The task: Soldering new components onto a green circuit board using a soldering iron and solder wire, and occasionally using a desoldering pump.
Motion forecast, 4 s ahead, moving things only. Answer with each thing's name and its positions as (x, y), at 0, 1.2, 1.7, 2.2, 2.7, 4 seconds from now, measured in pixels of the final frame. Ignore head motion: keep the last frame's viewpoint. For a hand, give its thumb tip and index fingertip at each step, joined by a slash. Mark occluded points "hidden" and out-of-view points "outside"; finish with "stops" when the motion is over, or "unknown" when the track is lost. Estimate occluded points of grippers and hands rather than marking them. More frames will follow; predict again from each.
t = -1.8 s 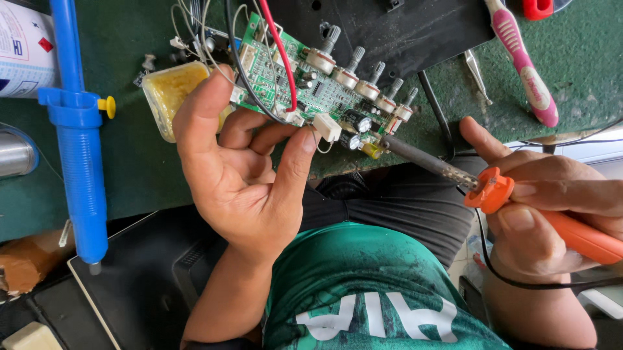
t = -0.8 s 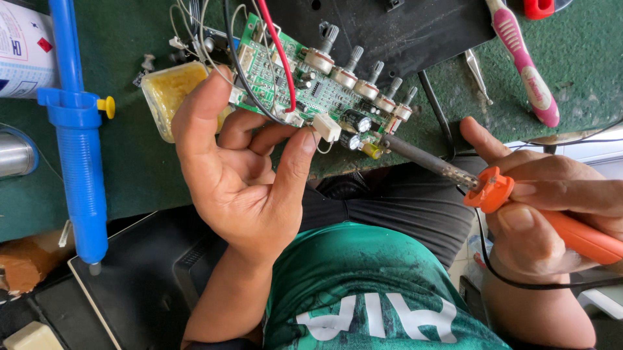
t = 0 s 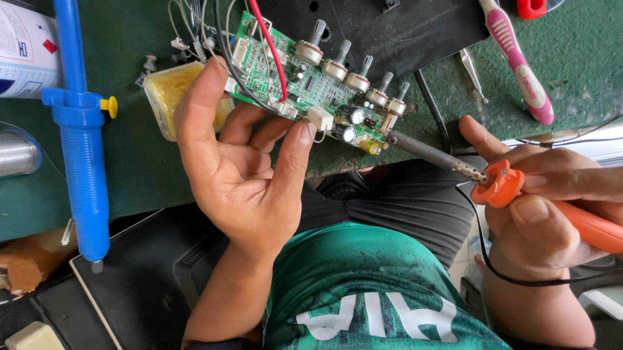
green circuit board with knobs: (313, 87) (344, 117) (322, 105) (309, 98) (319, 106) (324, 130)
left hand: (299, 125)/(218, 77) (391, 132)/(381, 102) unknown

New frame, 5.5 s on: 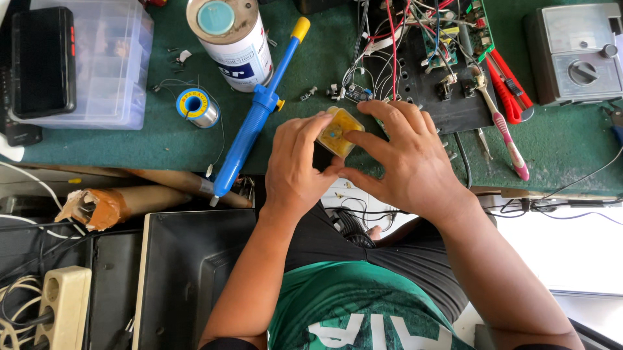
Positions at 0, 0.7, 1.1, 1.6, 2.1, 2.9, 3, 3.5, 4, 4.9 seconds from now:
small square tub of yellow flux: (340, 133) (333, 120) stops
left hand: (333, 152)/(330, 118) (370, 170)/(356, 147) (438, 189)/(406, 134) (428, 177)/(413, 148) (430, 178)/(416, 148) (431, 179)/(415, 150) (432, 179)/(415, 150) (431, 190)/(424, 155) (419, 192)/(424, 150) (437, 181)/(418, 127)
right hand: (336, 172)/(349, 137) (467, 165)/(478, 134) (454, 171)/(470, 147) (451, 175)/(433, 171) (445, 172)/(424, 174) (477, 173)/(453, 161) (514, 171)/(491, 154) (510, 186)/(502, 171) (577, 154)/(578, 152) (530, 33)/(552, 32)

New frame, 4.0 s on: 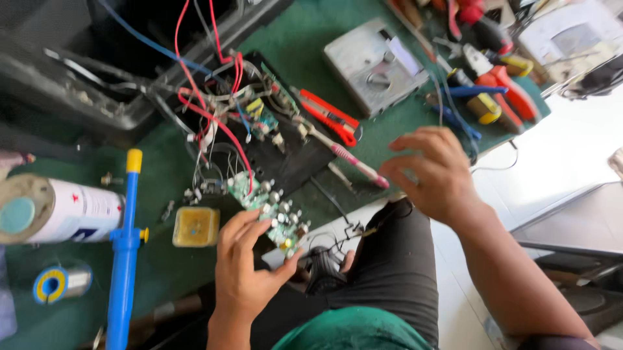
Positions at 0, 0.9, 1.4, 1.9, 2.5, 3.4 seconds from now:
orange-handled soldering iron: hidden hidden hidden (475, 249) (372, 224) (378, 227)
left hand: (295, 253)/(268, 224) (300, 239)/(258, 204) (311, 249)/(247, 185) (303, 242)/(250, 207) (273, 227)/(257, 221) (274, 227)/(258, 220)
right hand: (384, 167)/(384, 165) (352, 56)/(368, 46) unknown

